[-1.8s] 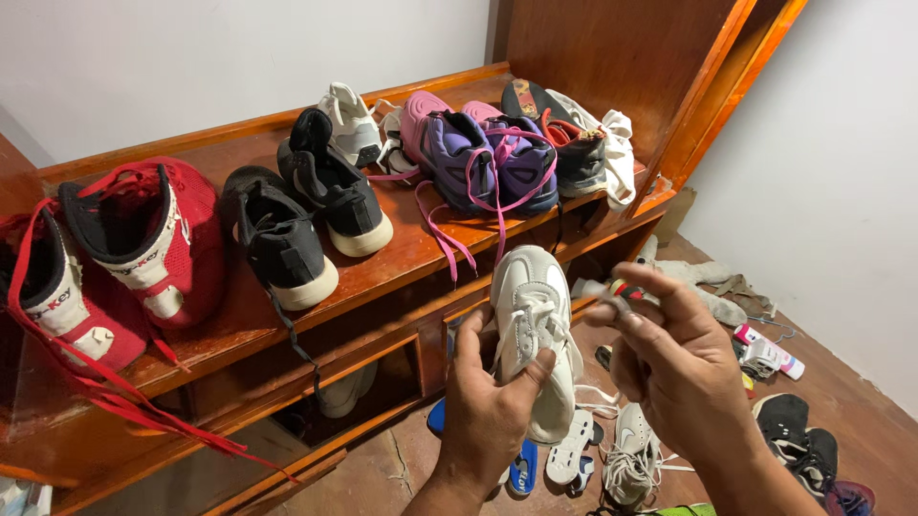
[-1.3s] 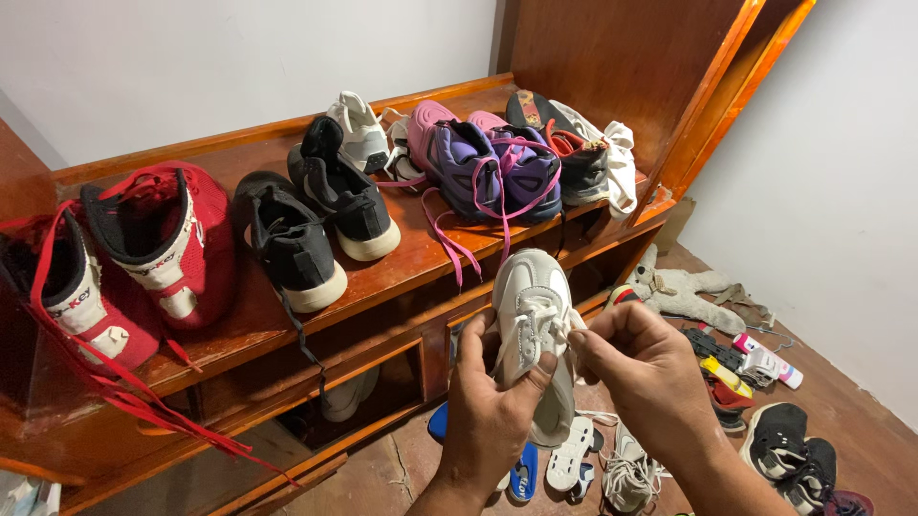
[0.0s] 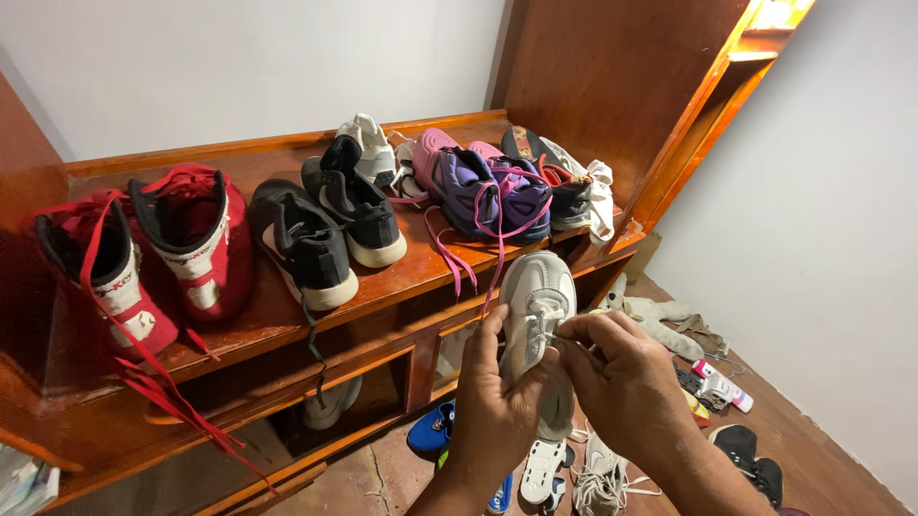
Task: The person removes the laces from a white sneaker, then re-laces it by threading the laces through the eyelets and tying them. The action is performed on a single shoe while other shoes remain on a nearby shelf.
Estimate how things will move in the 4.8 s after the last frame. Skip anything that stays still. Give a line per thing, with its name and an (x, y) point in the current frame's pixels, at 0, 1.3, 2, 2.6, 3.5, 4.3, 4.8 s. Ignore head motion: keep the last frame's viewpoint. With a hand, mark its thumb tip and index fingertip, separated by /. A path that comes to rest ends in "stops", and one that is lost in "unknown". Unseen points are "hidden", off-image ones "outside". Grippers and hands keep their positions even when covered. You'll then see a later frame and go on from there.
white sneaker: (541, 338) (541, 331) (538, 334) (533, 332) (537, 356) (538, 362) (539, 370)
white shoelace: (548, 321) (541, 308) (542, 306) (530, 312) (535, 334) (536, 340) (512, 334)
left hand: (552, 352)/(508, 305) (558, 359)/(516, 321) (543, 348)/(514, 323) (530, 347)/(511, 325) (527, 343)/(523, 340) (525, 352)/(515, 318) (458, 316)/(476, 331)
right hand: (562, 349)/(564, 337) (560, 334)/(556, 322) (553, 331)/(547, 319) (539, 332)/(534, 330) (543, 352)/(544, 350) (550, 354)/(558, 352) (561, 352)/(568, 351)

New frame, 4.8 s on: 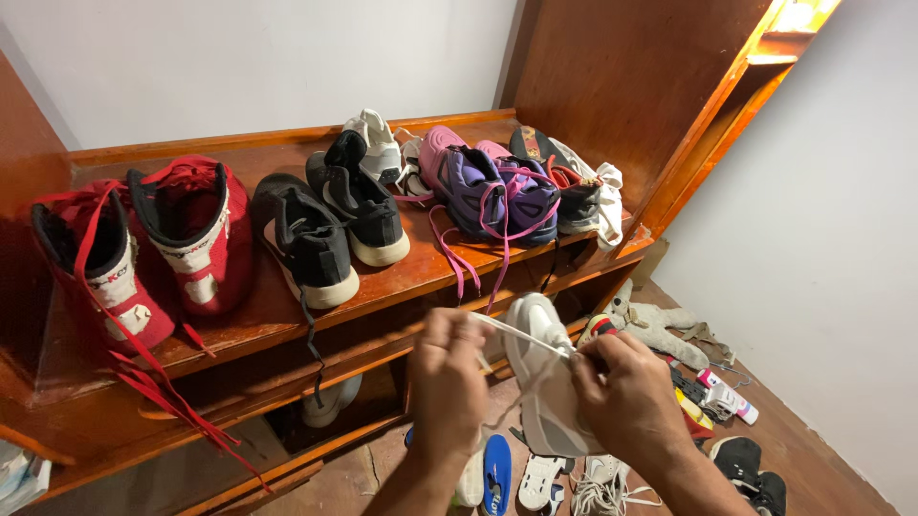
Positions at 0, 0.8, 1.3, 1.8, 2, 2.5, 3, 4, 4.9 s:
white sneaker: (549, 376) (552, 378) (570, 371) (567, 352) (566, 353) (557, 357) (552, 363) (563, 367) (593, 385)
white shoelace: (524, 338) (528, 342) (506, 330) (575, 332) (575, 339) (557, 348) (548, 351) (587, 330) (605, 297)
left hand: (470, 317)/(487, 333) (483, 324)/(492, 341) (403, 303)/(409, 310) (591, 395)/(530, 350) (569, 387)/(518, 335) (556, 383)/(517, 334) (539, 384)/(519, 345) (529, 384)/(527, 339) (573, 422)/(561, 377)
right hand: (573, 359)/(581, 358) (578, 364)/(585, 365) (599, 355)/(607, 356) (589, 347)/(582, 358) (592, 347)/(584, 359) (567, 352)/(555, 325) (562, 363)/(547, 342) (634, 313)/(628, 289) (609, 309)/(587, 312)

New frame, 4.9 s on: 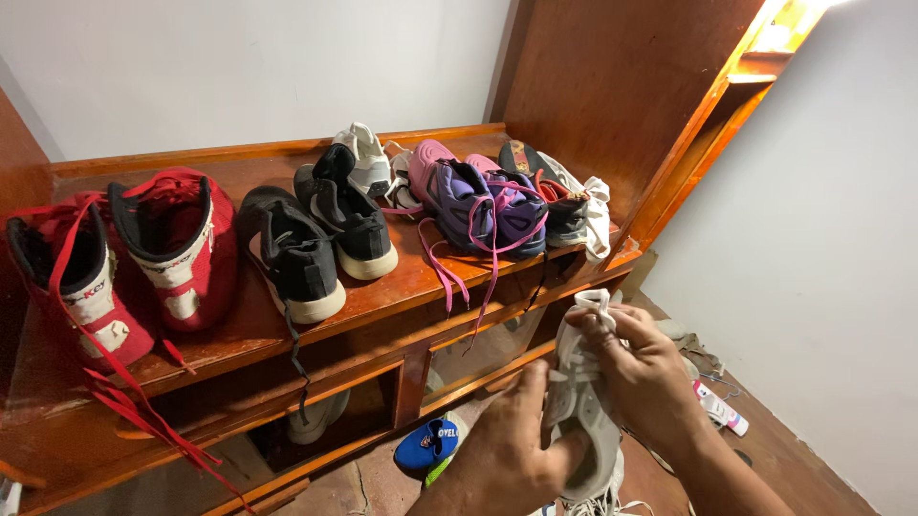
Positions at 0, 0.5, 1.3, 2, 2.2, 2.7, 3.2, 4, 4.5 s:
white sneaker: (582, 401) (558, 406) (565, 403) (572, 405) (559, 406) (539, 383) (600, 418) (677, 457) (700, 426)
white shoelace: (592, 312) (527, 338) (500, 365) (512, 384) (515, 390) (523, 403) (587, 403) (686, 419) (702, 401)
left hand: (561, 441)/(551, 393) (549, 374)/(529, 356) (454, 327)/(464, 329) (571, 431)/(560, 371) (568, 416)/(546, 378) (551, 371)/(537, 355) (517, 344)/(537, 375) (685, 419)/(667, 420) (691, 409)/(677, 400)
right hand: (596, 324)/(575, 327) (557, 378)/(544, 348) (561, 393)/(555, 356) (585, 385)/(552, 356) (564, 390)/(539, 363) (558, 438)/(554, 352) (630, 454)/(635, 395) (682, 466)/(683, 438) (710, 436)/(705, 416)

